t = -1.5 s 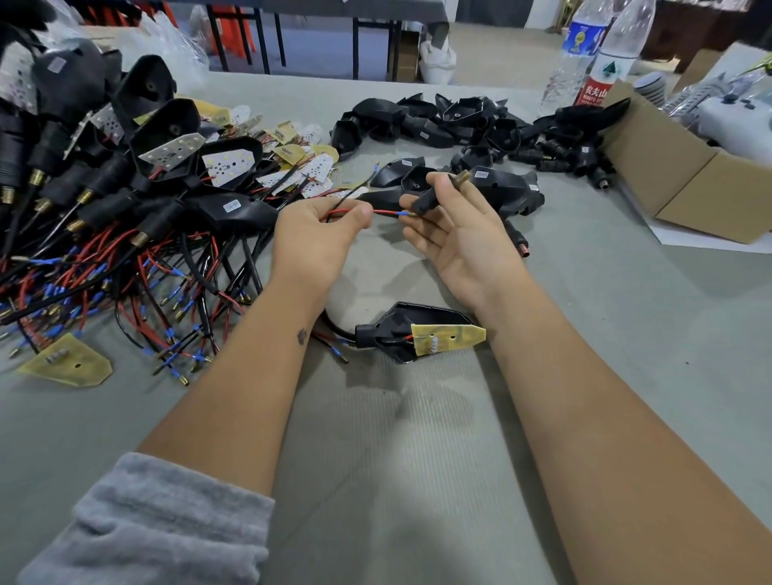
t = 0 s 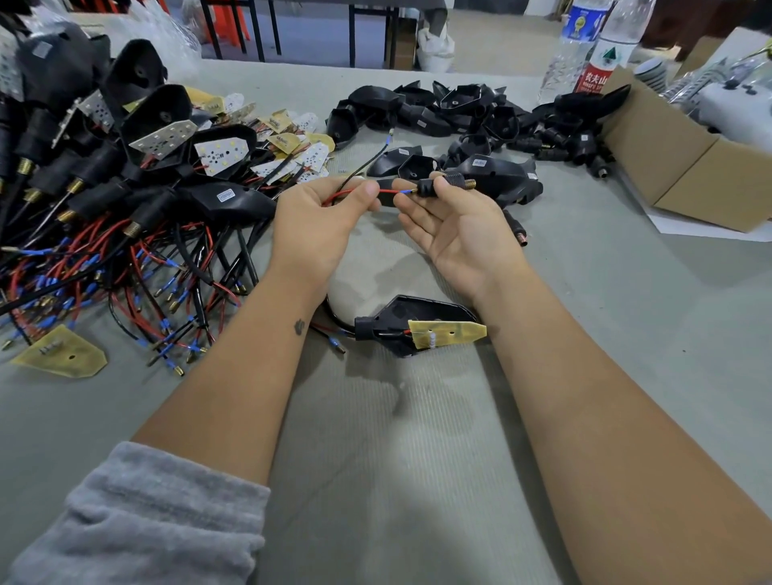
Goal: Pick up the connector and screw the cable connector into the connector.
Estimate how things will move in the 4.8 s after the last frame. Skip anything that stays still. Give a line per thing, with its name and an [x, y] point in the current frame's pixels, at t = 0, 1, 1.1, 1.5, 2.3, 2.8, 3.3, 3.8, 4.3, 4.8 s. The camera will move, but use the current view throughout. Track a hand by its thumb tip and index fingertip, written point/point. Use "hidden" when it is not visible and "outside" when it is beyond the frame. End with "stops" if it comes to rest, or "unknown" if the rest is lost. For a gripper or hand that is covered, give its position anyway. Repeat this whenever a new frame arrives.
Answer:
black lamp housing with LED board and cable: [416, 326] [424, 335] [432, 338] [433, 339] [442, 351] [433, 358] [427, 364] [427, 364] [427, 365] [428, 370]
black connector with brass thread: [439, 186] [413, 187] [411, 191] [403, 191] [437, 191] [433, 191] [418, 194] [417, 194] [411, 197] [399, 204]
left hand: [373, 189]/[381, 199] [368, 188]/[383, 194] [353, 199]/[373, 193] [368, 195]/[366, 184] [295, 150]/[319, 140] [331, 188]/[350, 190] [370, 198]/[382, 182] [376, 203]/[388, 192] [368, 202]/[374, 197] [367, 211]/[375, 206]
right hand: [432, 183]/[422, 184] [398, 196]/[402, 184] [395, 202]/[399, 187] [411, 178]/[403, 182] [465, 180]/[431, 178] [462, 180]/[429, 181] [446, 174]/[413, 183] [445, 173]/[411, 184] [433, 176]/[405, 188] [420, 181]/[395, 185]

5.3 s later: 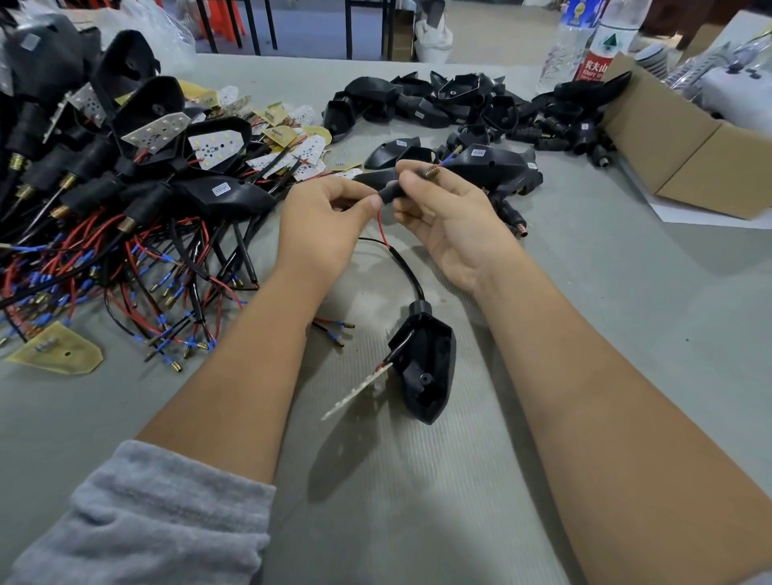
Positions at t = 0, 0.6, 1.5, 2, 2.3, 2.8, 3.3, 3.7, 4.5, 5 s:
black lamp housing with LED board and cable: [423, 364] [428, 366] [427, 368] [428, 368] [429, 374] [431, 373] [437, 371] [436, 371] [442, 368] [448, 367]
black connector with brass thread: [399, 188] [404, 182] [405, 179] [401, 176] [399, 183] [411, 181] [402, 177] [402, 179] [398, 179] [433, 179]
left hand: [376, 198]/[382, 196] [379, 192]/[378, 185] [368, 181]/[368, 184] [362, 173]/[376, 187] [368, 188]/[371, 188] [373, 181]/[379, 182] [372, 182]/[378, 183] [370, 183]/[375, 190] [373, 190]/[364, 177] [384, 199]/[401, 205]
right hand: [404, 182]/[396, 173] [401, 184]/[405, 182] [396, 198]/[397, 171] [393, 173]/[404, 188] [395, 164]/[405, 194] [411, 155]/[408, 187] [401, 179]/[417, 178] [396, 183]/[404, 180] [397, 175]/[403, 187] [436, 165]/[432, 169]

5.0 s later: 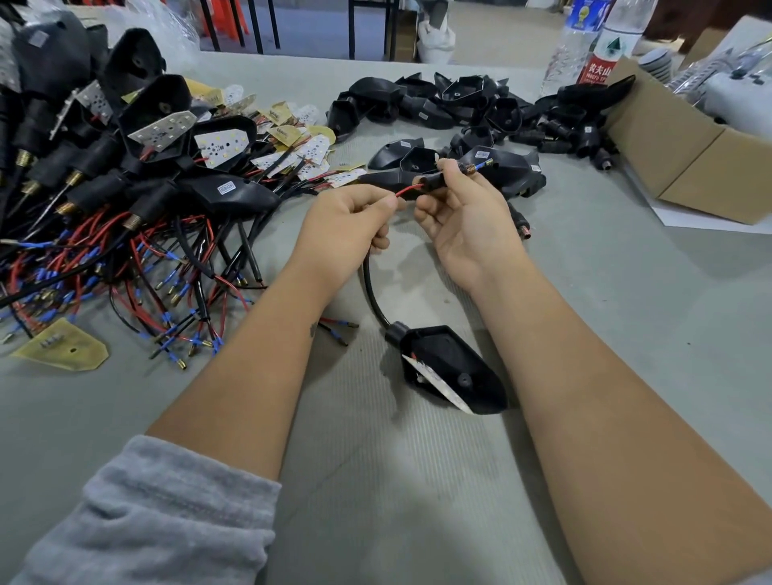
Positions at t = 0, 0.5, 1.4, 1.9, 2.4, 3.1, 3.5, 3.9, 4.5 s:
black lamp housing with LED board and cable: [450, 368] [446, 364] [386, 340] [384, 324] [385, 324] [385, 323] [388, 324] [389, 325] [389, 330]
black connector with brass thread: [438, 180] [429, 179] [456, 177] [447, 176] [437, 176] [433, 182] [421, 192] [402, 198] [398, 198]
left hand: [388, 200]/[405, 205] [394, 194]/[403, 197] [379, 200]/[393, 207] [379, 193]/[395, 202] [388, 188]/[400, 205] [381, 188]/[397, 203] [366, 179]/[375, 194] [372, 173]/[387, 190] [384, 182]/[393, 220]
right hand: [441, 166]/[437, 170] [428, 164]/[426, 171] [441, 169]/[447, 168] [433, 163]/[438, 167] [421, 167]/[422, 178] [408, 189]/[415, 170] [397, 194]/[402, 180] [421, 165]/[379, 187] [459, 160]/[422, 171]

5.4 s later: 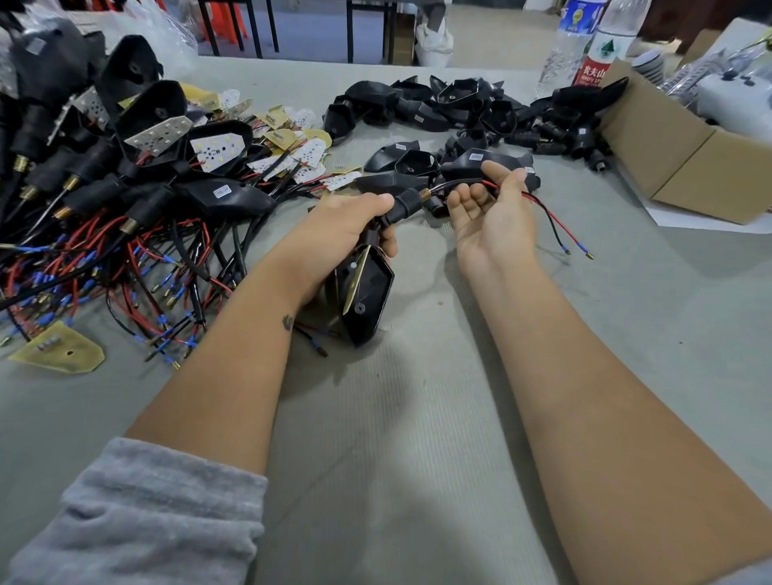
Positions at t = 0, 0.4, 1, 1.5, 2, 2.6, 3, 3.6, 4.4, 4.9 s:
black lamp housing with LED board and cable: [364, 292] [369, 283] [368, 274] [373, 217] [366, 183] [364, 191] [349, 179] [325, 169] [314, 181] [299, 173]
black connector with brass thread: [403, 205] [397, 192] [403, 191] [456, 180] [451, 174] [447, 174] [434, 175] [406, 172] [393, 179] [380, 173]
left hand: [394, 197]/[399, 237] [387, 187]/[401, 227] [348, 175]/[363, 190] [376, 199]/[368, 196] [360, 174]/[358, 186] [354, 191]/[351, 191] [343, 188]/[318, 160] [319, 175]/[311, 161] [299, 165]/[306, 168] [293, 157]/[298, 171]
right hand: [515, 174]/[478, 166] [413, 173]/[403, 184] [382, 196]/[390, 188] [440, 171]/[449, 173] [435, 168]/[442, 162] [432, 167]/[439, 162] [473, 157]/[428, 162] [483, 166]/[462, 168] [454, 166]/[444, 171] [437, 173]/[433, 167]

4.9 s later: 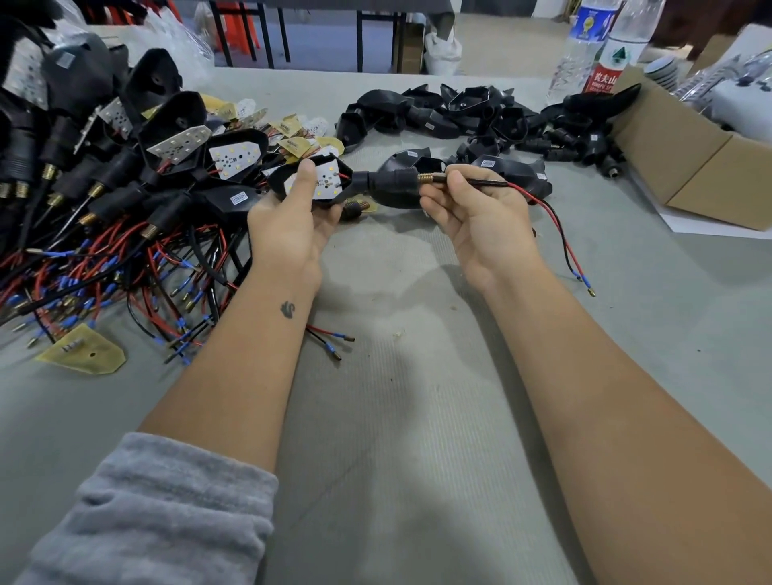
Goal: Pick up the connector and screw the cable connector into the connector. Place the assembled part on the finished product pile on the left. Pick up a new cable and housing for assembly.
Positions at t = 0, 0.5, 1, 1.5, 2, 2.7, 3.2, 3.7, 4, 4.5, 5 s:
black lamp housing with LED board and cable: [314, 180] [238, 114] [137, 57] [120, 81] [105, 102] [102, 67] [103, 75] [132, 102] [149, 117] stops
black connector with brass thread: [393, 180] [334, 152] [113, 147] [99, 179] [85, 211] stops
black cable with white LED board: hidden hidden hidden hidden hidden hidden hidden [437, 122] [454, 78] [619, 168] [593, 213]
bundle of cables with LED boards: [268, 183] [268, 183] [268, 183] [268, 183] [268, 183] [245, 216] [283, 219] [296, 201] stops
black lamp housing with white label: [232, 201] [232, 201] [232, 201] [232, 201] [263, 211] hidden hidden [237, 165] [253, 182] stops
left hand: [308, 164]/[312, 178] [272, 124]/[318, 146] [140, 76]/[133, 115] [111, 103]/[79, 21] [276, 228]/[301, 210] [161, 127]/[165, 81] [157, 136]/[168, 90] [196, 170]/[208, 150] [244, 176]/[243, 168] [428, 235]/[436, 253] [422, 227]/[423, 238]
right hand: [449, 179]/[445, 173] [411, 175]/[394, 162] [180, 263]/[105, 237] [292, 215]/[283, 210] [374, 220]/[370, 214] [276, 214]/[221, 155] [342, 211]/[299, 188] [379, 161]/[360, 159] [410, 154]/[381, 152] [530, 193]/[512, 168] [459, 221]/[439, 206]

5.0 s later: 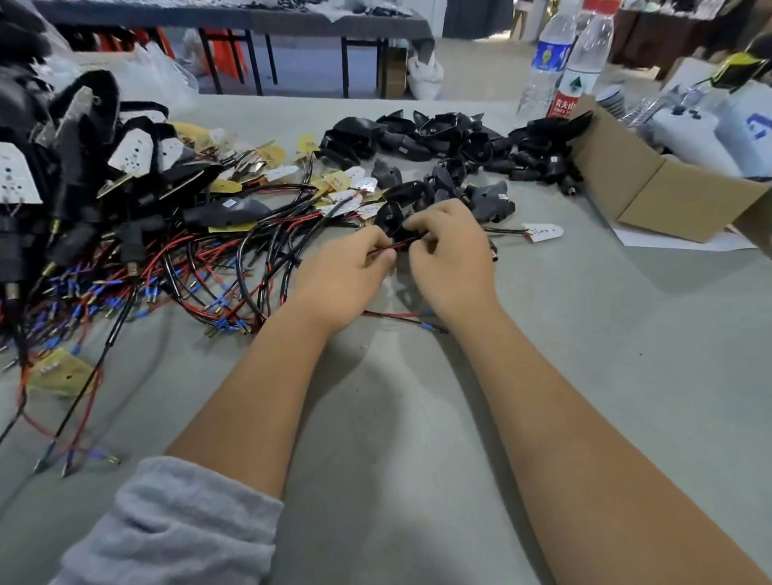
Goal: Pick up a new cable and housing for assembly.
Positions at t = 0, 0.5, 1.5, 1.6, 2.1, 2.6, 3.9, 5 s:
black cable with white LED board: [542, 232] [544, 234] [664, 289] [663, 291] [603, 288] [641, 298] [620, 342] [622, 342]
empty black lamp housing: [391, 218] [391, 218] [391, 218] [391, 218] [370, 217] [351, 224] [354, 221] [369, 240]
left hand: [389, 246]/[391, 257] [386, 246]/[393, 256] [360, 240]/[380, 241] [364, 244]/[383, 248] [361, 215]/[364, 199] [349, 207]/[339, 191] [348, 226]/[334, 180] [356, 224]/[339, 207]
right hand: [423, 241]/[405, 227] [429, 234]/[421, 234] [427, 247]/[440, 245] [442, 251]/[442, 249] [351, 248]/[358, 240] [412, 226]/[395, 228] [381, 223]/[372, 234] [392, 214]/[382, 221]

